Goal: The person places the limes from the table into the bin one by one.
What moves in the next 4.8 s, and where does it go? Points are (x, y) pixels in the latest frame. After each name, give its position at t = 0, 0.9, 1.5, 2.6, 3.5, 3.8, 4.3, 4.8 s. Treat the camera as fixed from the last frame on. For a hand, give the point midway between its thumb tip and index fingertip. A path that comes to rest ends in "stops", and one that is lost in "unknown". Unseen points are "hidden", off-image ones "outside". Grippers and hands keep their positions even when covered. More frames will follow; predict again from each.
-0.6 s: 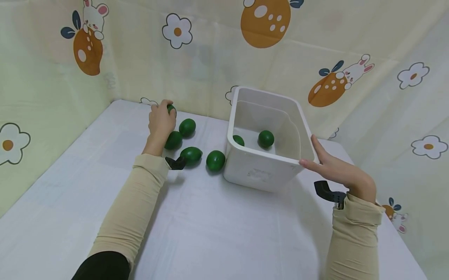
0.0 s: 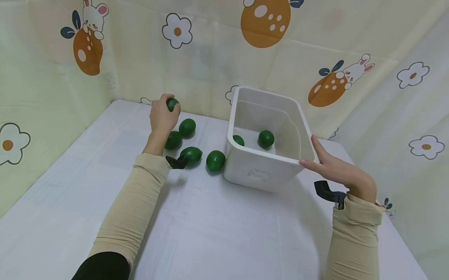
green lime: (172, 106) (177, 97) (186, 91) (224, 102) (252, 119) (256, 124) (258, 125) (253, 137)
left hand: (185, 101) (190, 93) (199, 87) (238, 99) (267, 122) (272, 127) (273, 125) (266, 123)

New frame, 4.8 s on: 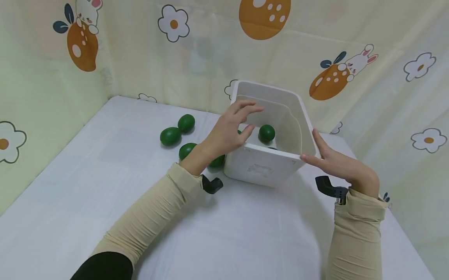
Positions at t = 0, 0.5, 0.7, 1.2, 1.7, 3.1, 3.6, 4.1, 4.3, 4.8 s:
green lime: (187, 151) (187, 151) (187, 151) (187, 151) (187, 151) (188, 156) (191, 150) (193, 148) (194, 146) (199, 135)
left hand: (265, 118) (248, 100) (231, 92) (215, 115) (214, 138) (211, 150) (212, 150) (210, 149) (210, 146) (214, 137)

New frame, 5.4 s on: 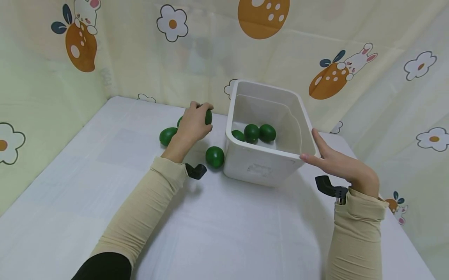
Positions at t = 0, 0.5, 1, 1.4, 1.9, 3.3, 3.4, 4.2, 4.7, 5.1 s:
green lime: (204, 116) (213, 107) (237, 102) (247, 110) (248, 111) (271, 143) stops
green lime: (168, 137) (168, 137) (168, 137) (168, 137) (168, 137) (168, 137) (168, 137) (169, 130) (169, 126) (169, 123)
left hand: (220, 117) (229, 109) (254, 108) (264, 116) (266, 117) (193, 107) (192, 111) (188, 131) (184, 132) (185, 124)

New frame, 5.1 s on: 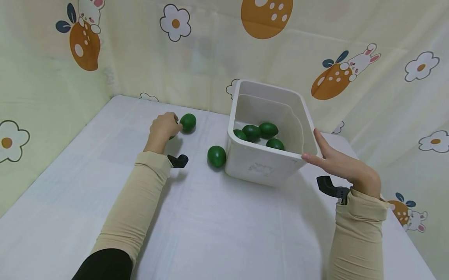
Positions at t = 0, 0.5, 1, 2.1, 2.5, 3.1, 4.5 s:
green lime: (173, 123) (179, 122) (186, 122) (201, 109) (211, 103) (229, 103) (253, 113)
left hand: (187, 124) (195, 117) (200, 119) (215, 110) (226, 103) (247, 107) (269, 121)

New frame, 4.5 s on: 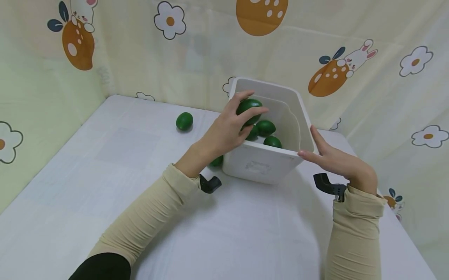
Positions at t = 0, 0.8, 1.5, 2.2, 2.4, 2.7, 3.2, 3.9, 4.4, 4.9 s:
green lime: (249, 111) (269, 142) stops
green lime: (184, 121) (184, 121) (184, 121) (184, 121) (184, 119) (182, 119) (183, 124) (190, 131) (191, 131) (192, 126)
left hand: (265, 118) (244, 101) (205, 106) (204, 126) (199, 123) (195, 121) (199, 124) (205, 133) (206, 133) (206, 127)

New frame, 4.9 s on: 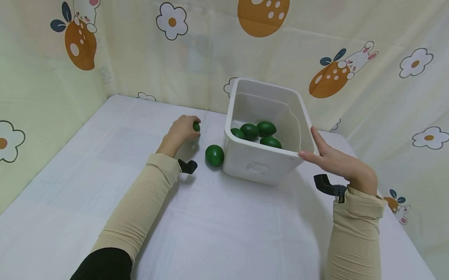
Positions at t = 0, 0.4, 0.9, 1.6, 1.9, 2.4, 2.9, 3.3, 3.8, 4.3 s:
green lime: (194, 127) (197, 120) (199, 104) (223, 98) (233, 100) (249, 109) (254, 135) stops
left hand: (207, 128) (210, 120) (213, 103) (238, 97) (249, 103) (262, 112) (265, 115) (261, 111) (243, 94) (216, 104)

